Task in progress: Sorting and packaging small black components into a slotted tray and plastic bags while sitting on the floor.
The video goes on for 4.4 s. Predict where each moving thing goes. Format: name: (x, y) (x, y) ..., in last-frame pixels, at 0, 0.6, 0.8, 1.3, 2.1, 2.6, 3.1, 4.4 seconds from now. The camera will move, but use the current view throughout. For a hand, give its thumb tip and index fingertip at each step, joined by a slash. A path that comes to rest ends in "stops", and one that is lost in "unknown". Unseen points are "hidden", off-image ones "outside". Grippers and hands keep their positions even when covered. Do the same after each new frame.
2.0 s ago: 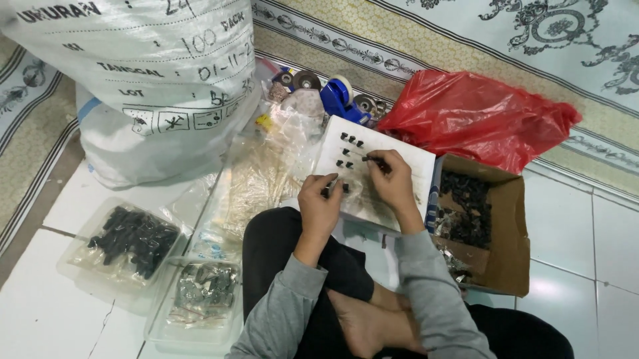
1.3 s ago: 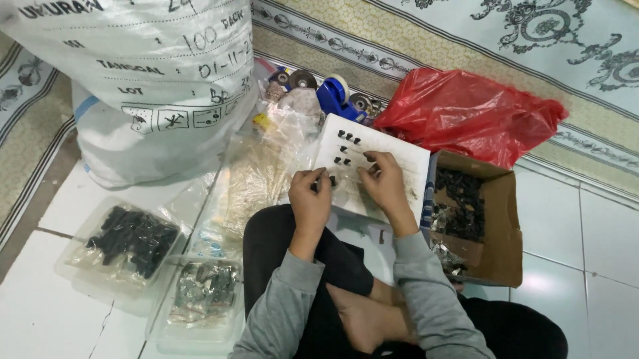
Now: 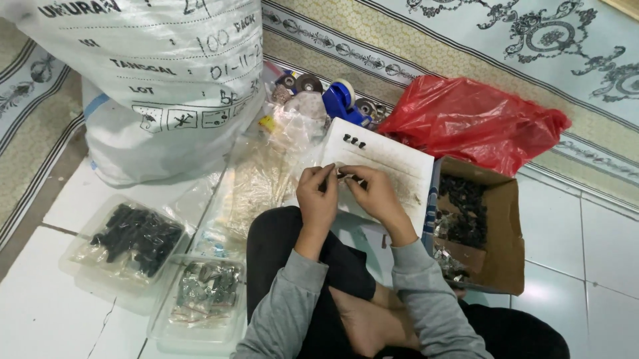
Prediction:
small clear plastic bag of black components: (339, 188) (343, 182) (344, 177) (344, 184) (340, 180) (345, 182) (351, 195) (385, 226)
group of three small black components: (354, 142) (350, 139) (353, 134) (356, 164) hidden hidden hidden hidden
left hand: (332, 172)/(334, 166) (331, 172)/(334, 167) (332, 170)/(335, 163) (336, 173)/(335, 167) (332, 172)/(336, 167) (346, 188)/(345, 174) (349, 201)/(351, 183) (382, 228)/(383, 219)
right hand: (349, 179)/(340, 170) (339, 141)/(354, 128) (344, 137)/(351, 136) (347, 157)/(350, 165) (346, 180)/(346, 173) (351, 180)/(352, 171) (358, 186)/(357, 178) (378, 233)/(379, 227)

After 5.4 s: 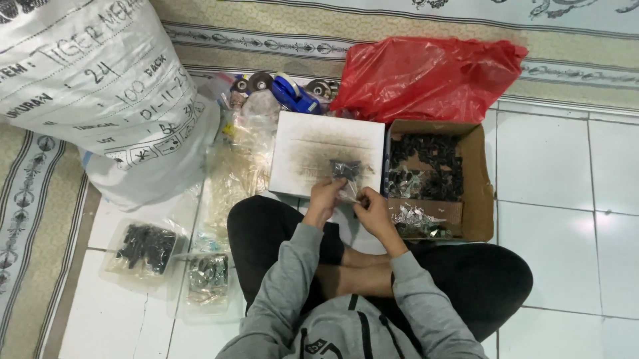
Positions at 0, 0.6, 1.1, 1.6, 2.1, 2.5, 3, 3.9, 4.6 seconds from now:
small clear plastic bag of black components: (346, 174) (337, 160) (344, 157) (348, 169) (348, 172) (350, 176) (353, 175) (353, 172) (359, 172)
left hand: (343, 180)/(342, 184) (338, 188)/(337, 178) (339, 188)/(337, 177) (340, 195)/(341, 190) (346, 205)/(348, 200) (347, 208)/(348, 191) (350, 195)/(332, 174) (343, 167)/(336, 155) (364, 182)/(350, 152)
right hand: (357, 207)/(356, 201) (337, 157)/(351, 152) (353, 164)/(364, 154) (363, 201)/(364, 199) (363, 207)/(364, 203) (358, 212)/(361, 203) (368, 208)/(367, 200) (380, 207)/(370, 191) (379, 210)/(373, 194)

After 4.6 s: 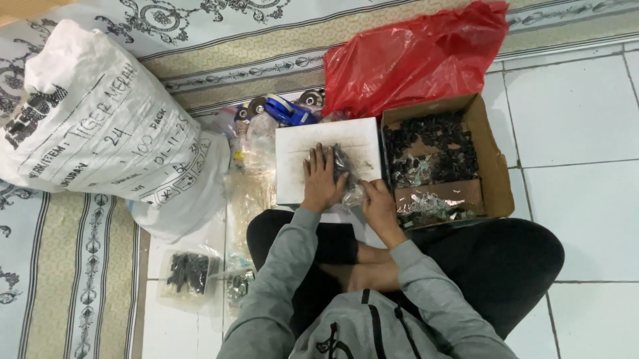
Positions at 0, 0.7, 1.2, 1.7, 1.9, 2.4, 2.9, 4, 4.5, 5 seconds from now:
small clear plastic bag of black components: (342, 166) (333, 166) (327, 176) (331, 164) (331, 161) (325, 156) (320, 157) stops
left hand: (348, 174)/(330, 148) (341, 199)/(344, 187) (354, 218)/(344, 187) (315, 150)/(315, 146) (327, 160)/(320, 138) (333, 180)/(328, 154) (318, 201)/(321, 187) (326, 205)/(323, 193) (317, 174)/(318, 179) (323, 178)/(316, 165)
right hand: (369, 198)/(360, 184) (362, 196)/(363, 192) (362, 199)/(356, 189) (363, 196)/(352, 182) (357, 198)/(353, 186) (355, 196)/(353, 189) (343, 208)/(326, 192) (336, 201)/(332, 188) (336, 169)/(340, 174) (336, 166)/(341, 168)

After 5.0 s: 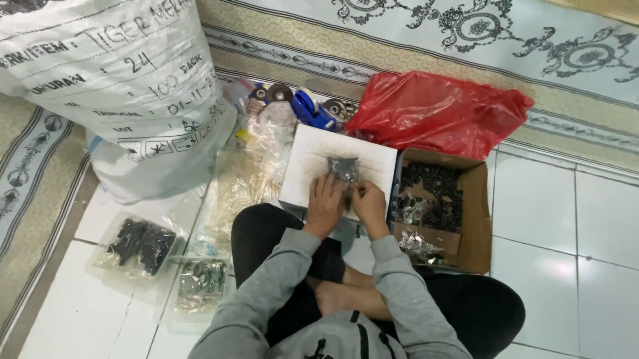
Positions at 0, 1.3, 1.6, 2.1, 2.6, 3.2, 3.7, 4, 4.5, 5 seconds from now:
strip of clear adhesive tape: hidden hidden (336, 115) (336, 118) (340, 122) (345, 123) (351, 126) (366, 168) (356, 177) (347, 177)
left hand: (342, 193)/(343, 179) (364, 205)/(356, 177) (363, 204)/(356, 179) (364, 204)/(357, 177) (363, 203)/(357, 176) (364, 203)/(358, 176) (364, 201)/(358, 176) (364, 202)/(357, 178) (366, 207)/(357, 189) (364, 208)/(354, 181)
right hand: (356, 186)/(357, 189) (337, 117)/(339, 119) (341, 117)/(343, 123) (342, 124)/(343, 126) (345, 122)/(344, 124) (348, 130)/(350, 122) (353, 125)/(356, 119) (370, 165)/(370, 161) (355, 178)/(363, 168) (351, 177)/(363, 171)

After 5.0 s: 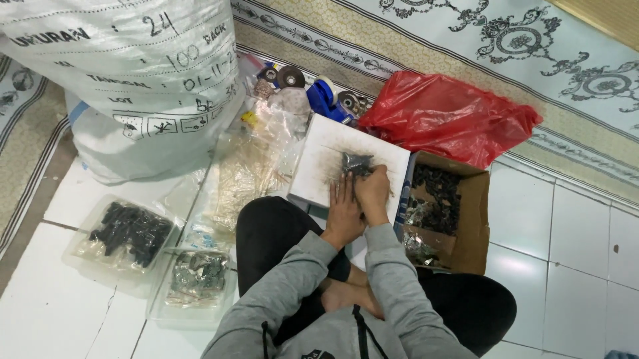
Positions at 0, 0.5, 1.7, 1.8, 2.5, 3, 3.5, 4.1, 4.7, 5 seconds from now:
small clear plastic bag of black components: (356, 165) (358, 166) (354, 191) (353, 191) (256, 200) (96, 240) (117, 243) stops
left hand: (369, 209)/(362, 181) (361, 194)/(365, 183) (355, 204)/(359, 181) (351, 195)/(342, 171) (228, 218)/(208, 200) (117, 253)/(78, 239) (204, 235)/(171, 220) (301, 234)/(282, 207) outside/(594, 330) (629, 337)/(624, 327)
right hand: (360, 177)/(371, 172) (392, 198)/(392, 201) (355, 209)/(364, 186) (360, 204)/(372, 182) (267, 199)/(271, 177) (156, 243)/(141, 216) (231, 261)/(231, 231) (372, 261)/(371, 251) (407, 215)/(410, 205) (411, 206)/(410, 192)

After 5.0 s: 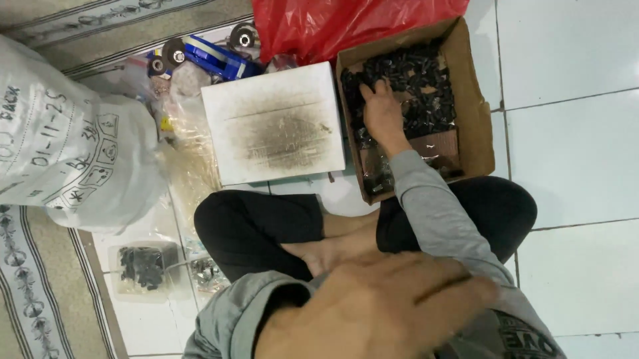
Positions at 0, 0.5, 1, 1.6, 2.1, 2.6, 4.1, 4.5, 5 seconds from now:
small dark metal clips: hidden (371, 104) (349, 144) (323, 146) (319, 146) (320, 145) (350, 150) hidden hidden
left hand: (461, 326)/(490, 290) (350, 128)/(347, 113) (343, 132)/(345, 130) (331, 145)/(328, 140) (329, 145)/(327, 139) (328, 145)/(327, 139) (355, 151)/(355, 141) (378, 139)/(378, 131) (381, 121)/(383, 124)
right hand: (371, 103)/(364, 85) (369, 111)/(370, 99) (357, 151)/(360, 131) (391, 137)/(388, 129) (391, 129)/(390, 120) (379, 126)/(380, 114) (396, 126)/(398, 124) (399, 136)/(400, 134) (407, 126)/(402, 126)

